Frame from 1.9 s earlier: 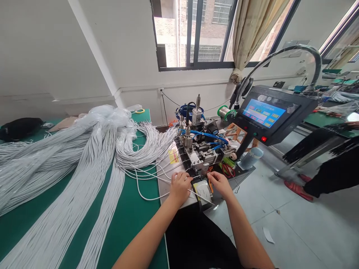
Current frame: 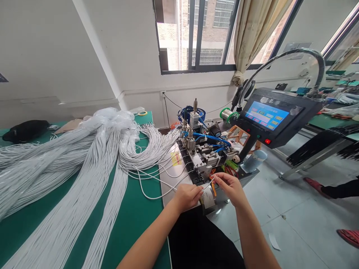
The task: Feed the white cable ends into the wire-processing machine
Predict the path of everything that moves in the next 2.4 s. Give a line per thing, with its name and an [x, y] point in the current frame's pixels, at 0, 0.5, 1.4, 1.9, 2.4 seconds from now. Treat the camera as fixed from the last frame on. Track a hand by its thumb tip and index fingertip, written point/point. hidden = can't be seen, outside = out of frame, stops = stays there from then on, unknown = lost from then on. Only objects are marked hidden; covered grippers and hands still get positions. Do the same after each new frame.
white cable: [205, 188] [204, 184] [200, 179] stops
left hand: [201, 193]/[203, 191] [201, 191]/[203, 185] [191, 185]/[198, 179] stops
right hand: [215, 177]/[212, 178] [213, 175]/[209, 174] [206, 176]/[207, 181] stops

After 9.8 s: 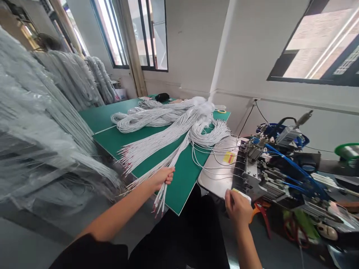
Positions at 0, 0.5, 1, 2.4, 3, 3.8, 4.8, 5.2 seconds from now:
bunch of white cables: [171, 166] [184, 172] [196, 179] [206, 167] stops
left hand: [177, 166]/[173, 171] [185, 170]/[186, 177] [208, 201]/[207, 212] [224, 186]/[235, 187] [220, 183]/[234, 184] [220, 183]/[235, 184] [220, 184]/[232, 183] [220, 184]/[231, 184]
right hand: [227, 192]/[227, 195] [220, 190]/[219, 195] [196, 172]/[192, 173] [255, 192]/[254, 193] [250, 192]/[250, 195] [251, 191]/[251, 196] stops

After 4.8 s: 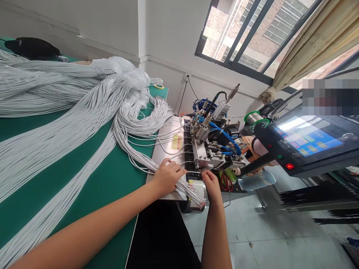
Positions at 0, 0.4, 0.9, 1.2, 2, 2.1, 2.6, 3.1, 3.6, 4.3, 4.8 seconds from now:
left hand: [173, 179]/[186, 172] [174, 179]/[185, 173] [172, 179]/[186, 171] [171, 179]/[186, 173] [183, 179]/[186, 176] [180, 179]/[186, 177] [177, 178]/[188, 176] [178, 179]/[185, 174] [176, 180]/[183, 174] stops
right hand: [202, 173]/[204, 179] [202, 173]/[203, 178] [215, 187]/[211, 191] [209, 207]/[207, 210] unknown

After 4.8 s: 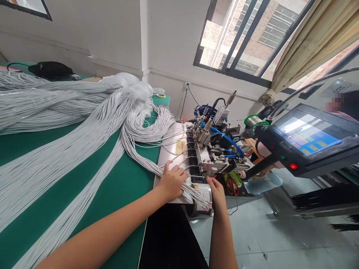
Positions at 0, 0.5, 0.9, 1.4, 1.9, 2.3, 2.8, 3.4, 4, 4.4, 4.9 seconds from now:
white cable: [197, 176] [194, 167] hidden hidden hidden hidden hidden hidden hidden hidden hidden
left hand: [181, 184]/[188, 178] [183, 178]/[188, 174] [183, 180]/[191, 176] [183, 181]/[192, 178] [183, 182]/[192, 178] [182, 182]/[191, 180] [183, 181]/[192, 178] [176, 175]/[186, 174] [184, 182]/[188, 182] [181, 183]/[196, 178] [185, 182]/[199, 177]
right hand: [207, 178]/[207, 185] [215, 181]/[213, 188] [211, 188]/[210, 187] [201, 188]/[200, 188] [198, 186]/[197, 186] [198, 186]/[197, 188] [199, 185]/[197, 186] [208, 182]/[206, 184] [211, 186]/[209, 187] [208, 181]/[207, 184] [208, 176]/[207, 180]

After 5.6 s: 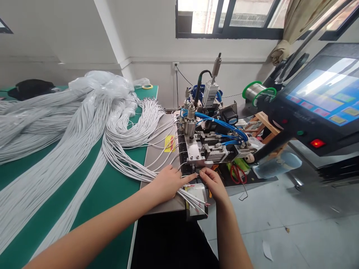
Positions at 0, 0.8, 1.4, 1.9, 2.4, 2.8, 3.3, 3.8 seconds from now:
left hand: [178, 185]/[197, 175] [177, 177]/[184, 175] [177, 180]/[191, 174] [178, 184]/[197, 174] [180, 182]/[190, 177] [176, 183]/[186, 175] [177, 181]/[186, 167] [176, 183]/[186, 169]
right hand: [201, 172]/[203, 179] [202, 173]/[202, 177] [201, 171]/[202, 179] [200, 171]/[203, 179] [205, 175]/[205, 182] [213, 183]/[211, 187] [194, 190]/[193, 188] [186, 185]/[184, 186]

